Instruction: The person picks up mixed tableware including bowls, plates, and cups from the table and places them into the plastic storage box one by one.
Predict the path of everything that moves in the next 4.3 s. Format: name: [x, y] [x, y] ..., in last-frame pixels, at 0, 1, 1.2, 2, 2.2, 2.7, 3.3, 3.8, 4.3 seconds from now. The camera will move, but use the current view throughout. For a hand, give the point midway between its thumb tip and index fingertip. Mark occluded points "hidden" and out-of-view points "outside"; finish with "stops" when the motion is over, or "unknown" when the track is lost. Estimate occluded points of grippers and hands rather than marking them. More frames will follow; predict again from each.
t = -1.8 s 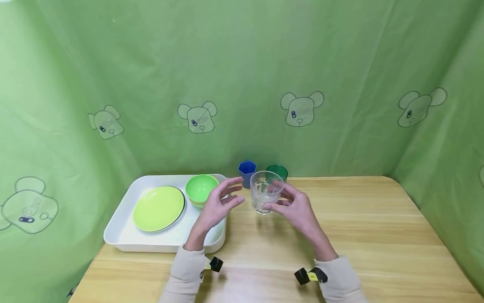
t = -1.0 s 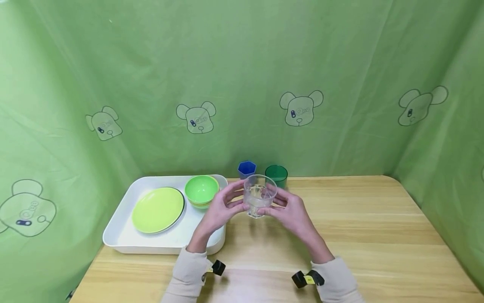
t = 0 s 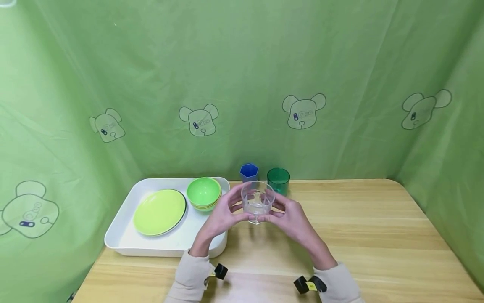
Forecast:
clear plastic cup: [258, 202] [252, 203] [249, 205] [214, 207] [207, 210] [202, 216] [202, 222] stops
left hand: [264, 199] [261, 200] [257, 201] [227, 203] [222, 205] [215, 212] [215, 218] stops
right hand: [273, 203] [272, 204] [269, 205] [270, 200] [272, 198] [280, 189] [289, 179] [292, 177] [295, 178]

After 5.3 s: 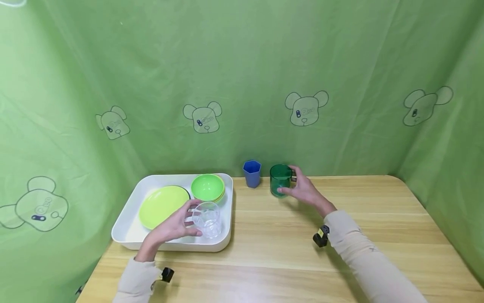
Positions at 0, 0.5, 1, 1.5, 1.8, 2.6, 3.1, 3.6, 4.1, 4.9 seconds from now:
translucent green cup: [281, 180] [280, 181] [281, 181] [278, 181] [276, 180] [269, 179] [262, 180] [256, 184] [252, 187] [244, 190]
left hand: [214, 216] [210, 209] [210, 200] [214, 196] [215, 194] [226, 186] [234, 183] [244, 182] [248, 183] [250, 186]

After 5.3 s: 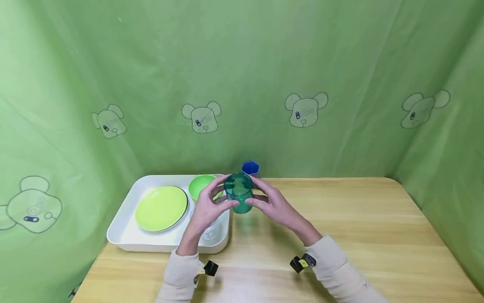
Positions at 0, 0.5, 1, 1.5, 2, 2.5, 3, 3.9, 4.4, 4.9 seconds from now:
translucent green cup: [240, 193] [238, 194] [230, 195] [215, 195] [206, 204] [203, 209] [201, 210] [201, 210] [201, 211] [201, 217]
blue hexagonal cup: [251, 168] [251, 168] [251, 168] [251, 168] [251, 168] [251, 168] [251, 168] [247, 174] stops
left hand: [246, 188] [244, 189] [235, 188] [220, 188] [213, 196] [211, 203] [210, 206] [211, 206] [212, 207] [211, 199]
right hand: [257, 187] [256, 186] [263, 179] [270, 173] [270, 173] [269, 172] [267, 172] stops

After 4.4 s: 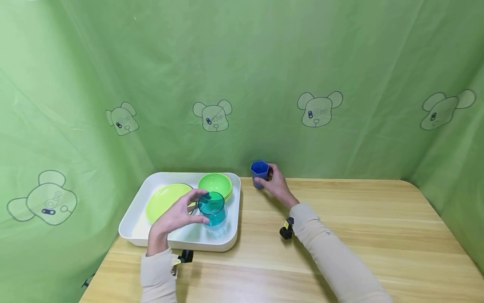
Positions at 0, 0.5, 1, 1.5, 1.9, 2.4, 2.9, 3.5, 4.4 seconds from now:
blue hexagonal cup: [260, 174] [260, 176] [265, 178] [268, 178] [268, 177] [263, 178] [262, 179] [259, 186] [253, 190]
left hand: [221, 205] [220, 197] [220, 194] [220, 186] [220, 176] [230, 171] [250, 175] [263, 177] [262, 178]
right hand: [273, 172] [274, 171] [278, 172] [281, 170] [282, 169] [278, 171] [276, 174] [273, 180] [270, 183]

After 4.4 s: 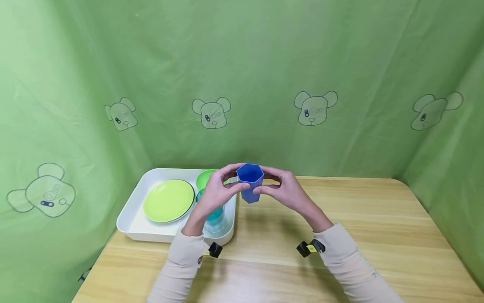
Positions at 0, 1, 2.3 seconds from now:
blue hexagonal cup: [250, 183] [213, 180] hidden
left hand: [259, 174] [221, 174] unknown
right hand: [266, 178] [279, 180] unknown

